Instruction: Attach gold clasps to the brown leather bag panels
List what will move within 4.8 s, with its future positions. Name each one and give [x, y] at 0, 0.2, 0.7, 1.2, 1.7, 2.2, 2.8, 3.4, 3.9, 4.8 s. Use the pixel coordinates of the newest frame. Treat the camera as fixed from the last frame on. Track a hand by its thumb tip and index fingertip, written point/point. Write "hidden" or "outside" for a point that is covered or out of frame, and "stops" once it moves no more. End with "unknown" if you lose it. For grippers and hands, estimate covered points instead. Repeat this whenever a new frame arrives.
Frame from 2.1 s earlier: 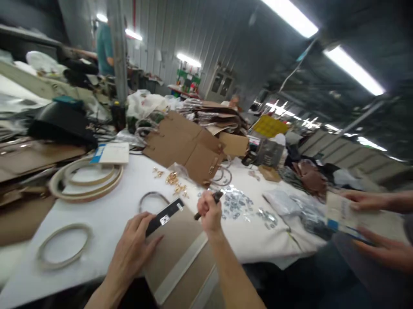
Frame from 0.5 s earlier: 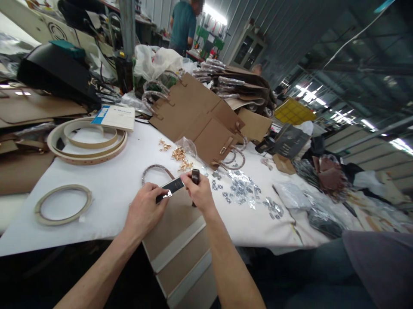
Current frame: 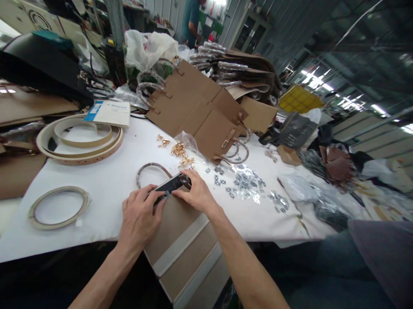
black metal hand tool: [185, 181] [183, 181] [174, 182] [182, 172] [185, 183] [191, 184] [183, 186] [170, 184] [176, 172] [179, 175]
left hand: [163, 200]/[164, 194] [161, 201]/[161, 195] [156, 199]/[156, 194] [153, 195]/[153, 195] [159, 198]/[159, 193] [158, 199]/[158, 194] [159, 199]/[159, 194] [157, 200]/[157, 196] stops
right hand: [173, 192]/[178, 172] [173, 190]/[175, 173] [160, 194]/[165, 178] [166, 174]/[171, 174] [183, 165]/[187, 184] [197, 169]/[195, 187] [188, 172]/[187, 189] [159, 172]/[168, 188] [166, 153]/[177, 170] unknown

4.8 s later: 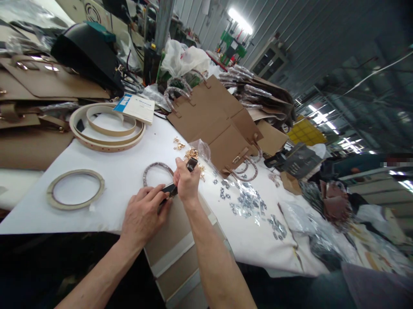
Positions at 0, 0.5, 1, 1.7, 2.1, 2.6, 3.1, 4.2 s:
black metal hand tool: [202, 182] [203, 184] [194, 199] [172, 193] [172, 181] [169, 188] [185, 195] [136, 228]
left hand: [169, 200]/[168, 198] [168, 202]/[168, 197] [166, 205]/[167, 196] [166, 206]/[167, 196] [170, 206]/[167, 191] [169, 206]/[169, 194] [170, 206]/[167, 191] [145, 219]/[149, 211]

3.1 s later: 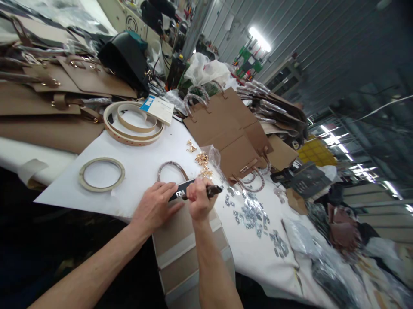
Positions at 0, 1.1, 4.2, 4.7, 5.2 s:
black metal hand tool: [203, 191] [169, 213] [246, 238] stops
left hand: [180, 202]/[180, 188] [158, 210]/[163, 203] outside unknown
right hand: [199, 178]/[202, 195] [151, 201]/[158, 217] outside [140, 298]/[140, 280] [186, 241]/[187, 229]

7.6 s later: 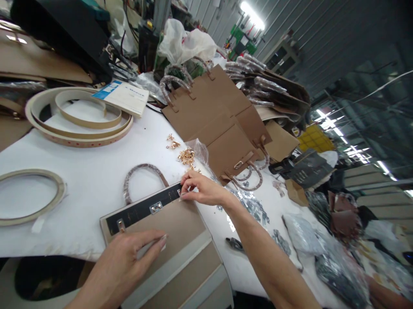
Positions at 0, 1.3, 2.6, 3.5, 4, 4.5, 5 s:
strip of beige tape: [152, 245] [148, 238] [113, 289] [85, 274] [85, 271] [84, 293] [98, 297]
left hand: [165, 242]/[170, 238] [151, 239]/[156, 207] [127, 293]/[135, 291] [102, 267]/[113, 264] [96, 271]/[115, 251] [85, 294]/[114, 230] [108, 297]/[124, 246]
right hand: [183, 198]/[183, 198] [156, 252]/[155, 226] [130, 286]/[133, 282] [114, 233]/[116, 233] [115, 230]/[123, 206] [92, 303]/[88, 284] [117, 295]/[106, 292]

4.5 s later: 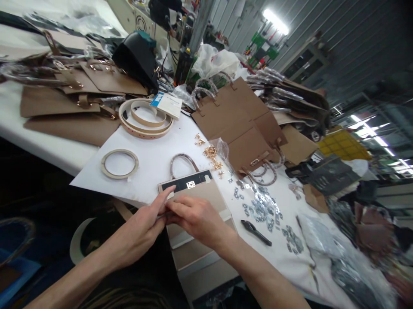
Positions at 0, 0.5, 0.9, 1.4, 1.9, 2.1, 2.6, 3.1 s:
strip of beige tape: [164, 215] [172, 217] [179, 217] [174, 211] hidden hidden hidden hidden
left hand: [165, 215]/[174, 187] [180, 215]/[180, 197] [187, 218]/[190, 224] [180, 211]/[184, 213] [180, 211]/[187, 213] [179, 211]/[185, 213] [176, 211]/[188, 209] [152, 194]/[159, 192]
right hand: [168, 220]/[165, 211] [182, 218]/[176, 216] [189, 217]/[185, 218] [205, 204]/[204, 192] [191, 186]/[192, 186] [190, 185]/[192, 185] [189, 186]/[190, 178] [193, 185]/[190, 177]

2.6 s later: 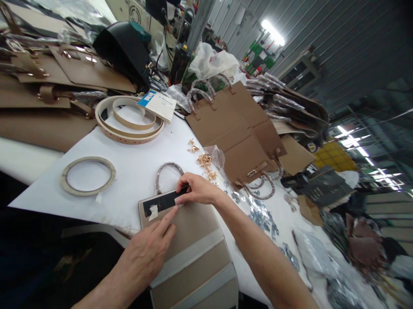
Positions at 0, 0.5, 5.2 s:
brown leather bag panel with handles and beige lining: [189, 253] [189, 253] outside
left hand: [158, 236]/[173, 231] [123, 221]/[134, 216] unknown

